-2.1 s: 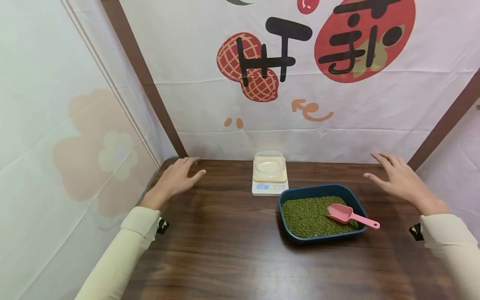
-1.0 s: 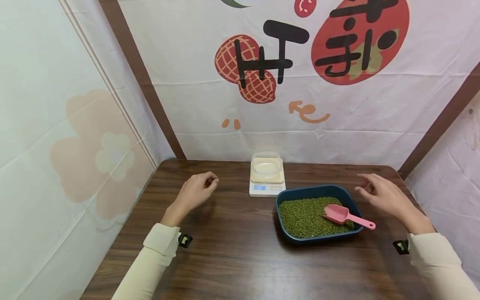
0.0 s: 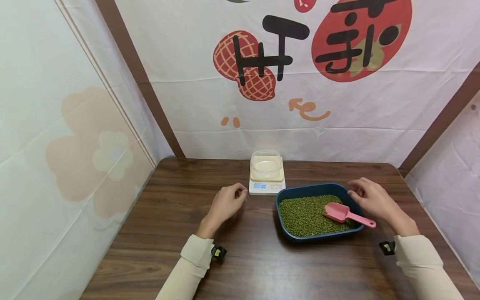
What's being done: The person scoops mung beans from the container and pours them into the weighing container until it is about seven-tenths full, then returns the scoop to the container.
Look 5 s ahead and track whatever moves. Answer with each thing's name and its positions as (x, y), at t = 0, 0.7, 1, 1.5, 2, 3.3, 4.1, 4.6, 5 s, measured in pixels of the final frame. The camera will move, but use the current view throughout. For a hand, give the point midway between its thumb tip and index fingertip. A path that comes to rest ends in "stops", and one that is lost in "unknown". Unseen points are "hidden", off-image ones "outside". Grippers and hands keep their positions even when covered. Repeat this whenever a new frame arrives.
dark teal tub of mung beans: (319, 213) (319, 213) (319, 213) (319, 213) (319, 212) (302, 215) (290, 218) (285, 219) (285, 219)
pink plastic scoop: (343, 213) (343, 213) (343, 213) (343, 213) (343, 213) (327, 219) (316, 223) (310, 224) (310, 225)
left hand: (237, 191) (253, 200) (261, 204) (270, 211) (269, 214) (252, 211) (243, 210) (237, 211) (236, 207)
right hand: (337, 189) (336, 192) (336, 192) (336, 194) (336, 194) (324, 200) (314, 204) (310, 206) (308, 205)

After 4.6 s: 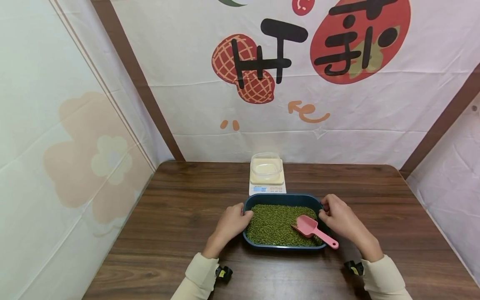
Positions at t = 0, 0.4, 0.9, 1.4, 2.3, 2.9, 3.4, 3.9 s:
pink plastic scoop: (311, 227) (311, 228) (310, 228) (311, 226) (318, 214) (315, 211) (313, 211) (310, 214)
right hand: (310, 209) (309, 208) (304, 232) (308, 232) (313, 213) (311, 210) (309, 210) (307, 212)

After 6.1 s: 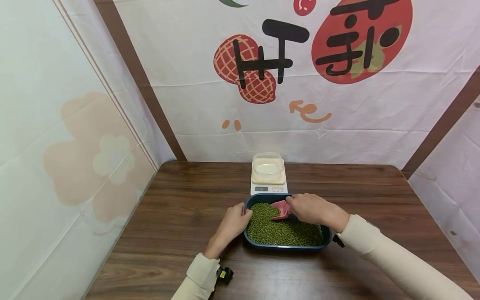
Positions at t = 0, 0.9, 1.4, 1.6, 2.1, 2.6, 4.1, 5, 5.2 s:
pink plastic scoop: (282, 209) (273, 209) (269, 209) (268, 209) (266, 209) (266, 210) (269, 206) (273, 198) (274, 196)
right hand: (281, 210) (271, 210) (267, 209) (266, 209) (266, 210) (265, 210) (271, 210) (275, 201) (275, 198)

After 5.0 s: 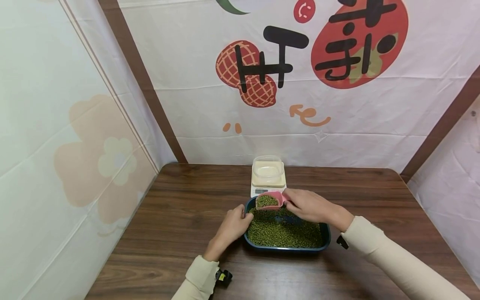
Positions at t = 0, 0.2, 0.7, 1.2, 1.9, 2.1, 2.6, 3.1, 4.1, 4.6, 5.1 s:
pink plastic scoop: (274, 200) (274, 198) (275, 188) (276, 179) (278, 170) (278, 169) (279, 166) (278, 166) (281, 165) stops
right hand: (276, 203) (276, 200) (277, 192) (277, 182) (278, 175) (278, 173) (278, 171) (278, 169) stops

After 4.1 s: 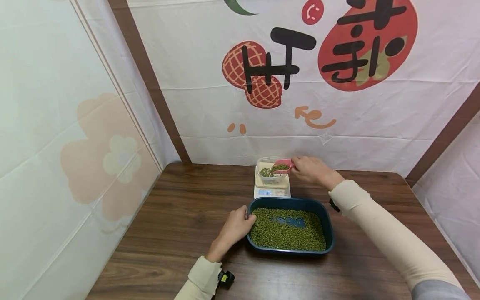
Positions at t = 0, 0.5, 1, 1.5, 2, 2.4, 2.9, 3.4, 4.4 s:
pink plastic scoop: (285, 167) (286, 166) (287, 165) (288, 165) (289, 165) (291, 172) (296, 184) (305, 199) (318, 218)
right hand: (284, 168) (284, 167) (285, 167) (286, 167) (288, 167) (292, 175) (298, 188) (308, 201) (320, 218)

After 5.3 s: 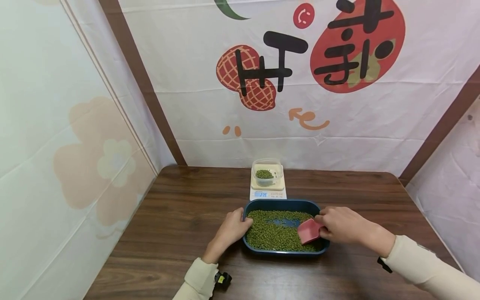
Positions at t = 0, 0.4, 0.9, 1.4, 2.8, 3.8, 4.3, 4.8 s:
pink plastic scoop: (312, 229) (308, 230) (301, 230) (293, 230) (273, 232) (265, 234) stops
right hand: (310, 228) (306, 228) (298, 229) (290, 229) (272, 232) (263, 232) stops

